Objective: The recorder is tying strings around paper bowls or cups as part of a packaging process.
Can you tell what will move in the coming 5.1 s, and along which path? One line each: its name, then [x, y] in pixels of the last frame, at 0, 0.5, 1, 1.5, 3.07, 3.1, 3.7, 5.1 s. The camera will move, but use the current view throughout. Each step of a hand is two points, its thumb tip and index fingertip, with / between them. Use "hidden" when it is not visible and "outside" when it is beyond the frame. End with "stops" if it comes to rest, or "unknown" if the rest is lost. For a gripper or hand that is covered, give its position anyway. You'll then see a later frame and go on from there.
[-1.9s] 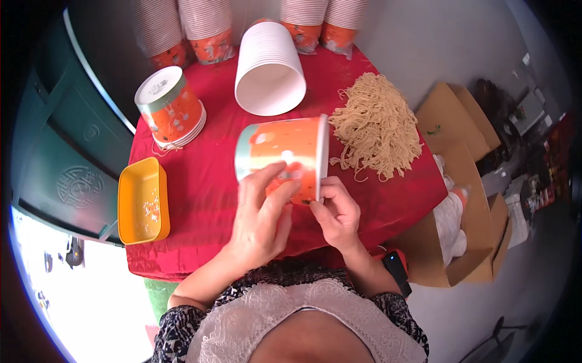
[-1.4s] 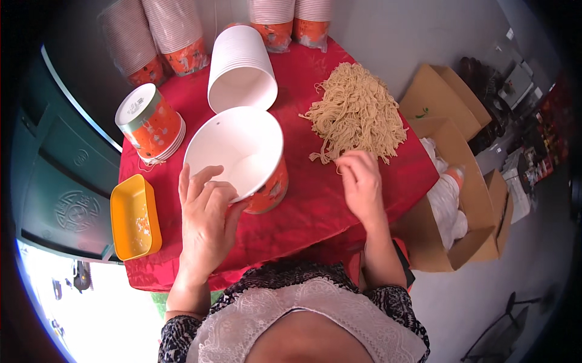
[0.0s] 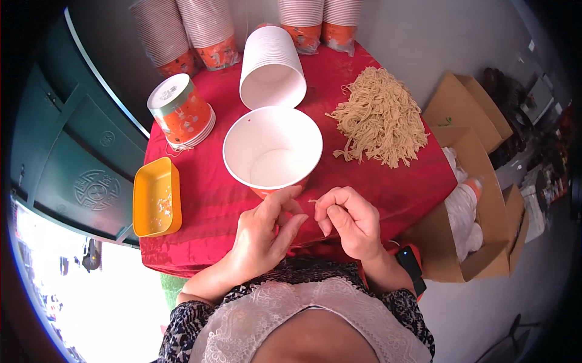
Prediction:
orange paper bowl with white interior: [273, 152] [273, 152] [273, 152] [273, 152] [274, 141] stops
piece of beige string: [315, 201] [305, 212] [305, 207] [307, 187] [299, 187] [299, 187] [323, 179] [310, 164]
left hand: [294, 218]/[297, 194] [298, 213]/[296, 210] [280, 205]/[279, 199] [269, 155]/[271, 149] [290, 179]/[285, 184] [293, 180]/[286, 186] [305, 178]/[307, 173] [303, 169]/[299, 167]
right hand: [329, 207]/[320, 207] [310, 215]/[313, 209] [310, 207]/[314, 211] [310, 192]/[320, 197] [301, 191]/[304, 191] [300, 190]/[303, 190] [335, 176]/[329, 173] [313, 174]/[319, 169]

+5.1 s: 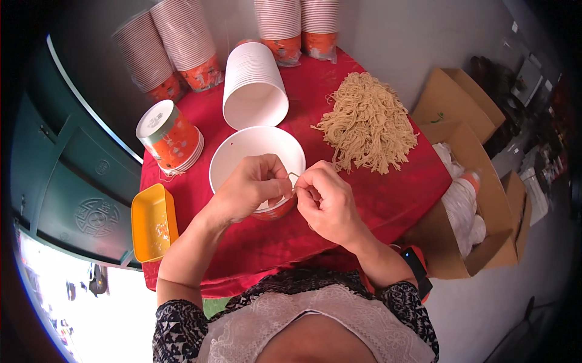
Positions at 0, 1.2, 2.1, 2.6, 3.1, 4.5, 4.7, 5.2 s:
piece of beige string: [296, 181] [298, 185] [298, 185] [298, 197] [295, 198] [293, 190] stops
left hand: [289, 188]/[285, 186] [284, 192]/[284, 184] [280, 188]/[279, 187] [276, 182]/[274, 183] [278, 181]/[276, 180] [279, 190]/[274, 185] [278, 198]/[277, 193] [282, 204]/[283, 200]
right hand: [300, 191]/[305, 186] [304, 187]/[301, 178] [302, 197]/[306, 194] [313, 196]/[312, 189] [300, 202]/[303, 194] [297, 195]/[301, 194] [295, 191]/[298, 190] [296, 187]/[301, 183]

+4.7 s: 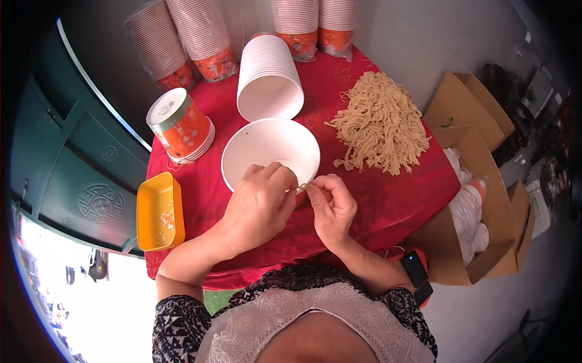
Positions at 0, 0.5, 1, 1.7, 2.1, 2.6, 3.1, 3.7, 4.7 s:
piece of beige string: [304, 186] [305, 186] [303, 184] [305, 189] [303, 189] [305, 191] [309, 188] [327, 189] [312, 196]
left hand: [289, 193]/[289, 188] [294, 199]/[295, 195] [293, 194]/[295, 189] [293, 184]/[294, 180] [291, 191]/[299, 186] [301, 198]/[310, 187] [302, 198]/[302, 193] [292, 195]/[290, 193] [284, 195]/[283, 193]

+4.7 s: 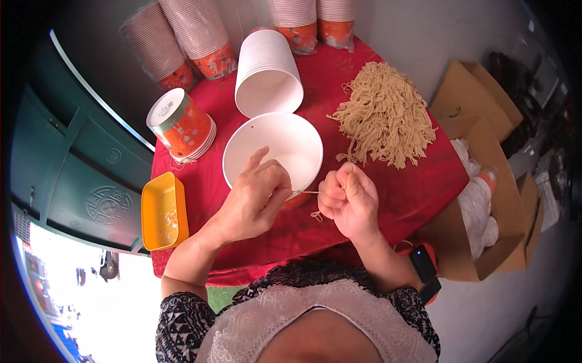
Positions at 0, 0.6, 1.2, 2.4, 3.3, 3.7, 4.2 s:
orange paper bowl with white interior: [273, 154] [281, 166] [244, 163] [247, 168] stops
piece of beige string: [311, 192] [356, 157] [316, 153] [289, 172] [288, 169] [287, 177] [303, 169]
left hand: [283, 192]/[282, 190] [229, 154]/[256, 145] [259, 204]/[258, 198] [290, 214]/[285, 214] [280, 232]/[282, 230] [298, 213]/[301, 200] [285, 235]/[286, 239]
right hand: [356, 171]/[348, 189] [385, 140]/[378, 149] [392, 181]/[375, 180] [363, 229]/[310, 183] [367, 217]/[319, 184] [349, 225]/[303, 196] [344, 180]/[319, 176]

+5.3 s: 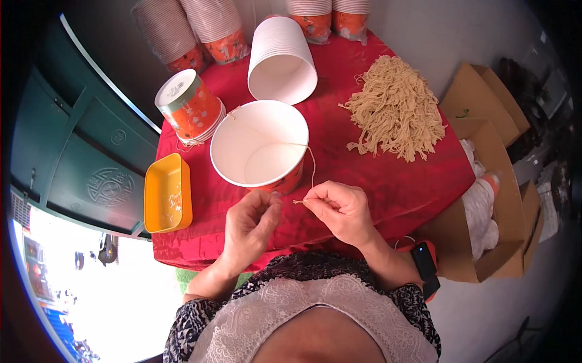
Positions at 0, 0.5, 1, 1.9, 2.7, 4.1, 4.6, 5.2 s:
orange paper bowl with white interior: [260, 148] [260, 148] [260, 148] [260, 148] [258, 139] stops
piece of beige string: [305, 147] [304, 146] [302, 146] [291, 145] [287, 146] [301, 151] [292, 131] [295, 142]
left hand: [277, 205]/[279, 211] [291, 202]/[290, 215] [282, 213]/[280, 212] [265, 160]/[269, 155] [281, 176]/[284, 174] [294, 166]/[294, 165] [294, 158]/[291, 164] [290, 161]/[286, 159]
right hand: [307, 202]/[309, 201] [300, 206]/[303, 205] [294, 210]/[296, 209] [300, 181]/[303, 185] [294, 182]/[298, 180] [313, 155]/[307, 145] [307, 165]/[303, 148] [304, 171]/[306, 169]

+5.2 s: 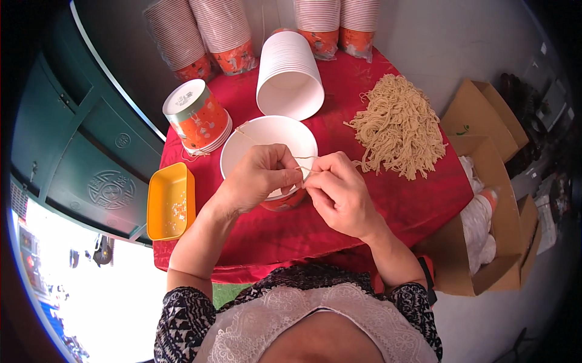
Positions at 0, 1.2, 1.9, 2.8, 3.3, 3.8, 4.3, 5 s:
piece of beige string: [304, 159] [302, 151] [298, 157] [285, 160] [295, 173] [301, 179] [279, 162] [300, 157]
left hand: [298, 177]/[295, 175] [298, 181]/[293, 175] [286, 171]/[284, 174] [289, 195]/[289, 191] [290, 186]/[289, 181] [291, 185]/[292, 174] [296, 192]/[296, 187] [288, 203]/[289, 205]
right hand: [311, 187]/[314, 186] [308, 178]/[307, 169] [314, 195]/[315, 194] [307, 180]/[312, 179] [305, 186]/[305, 182] [305, 185]/[301, 188] [307, 183]/[302, 187] [314, 169]/[326, 172]

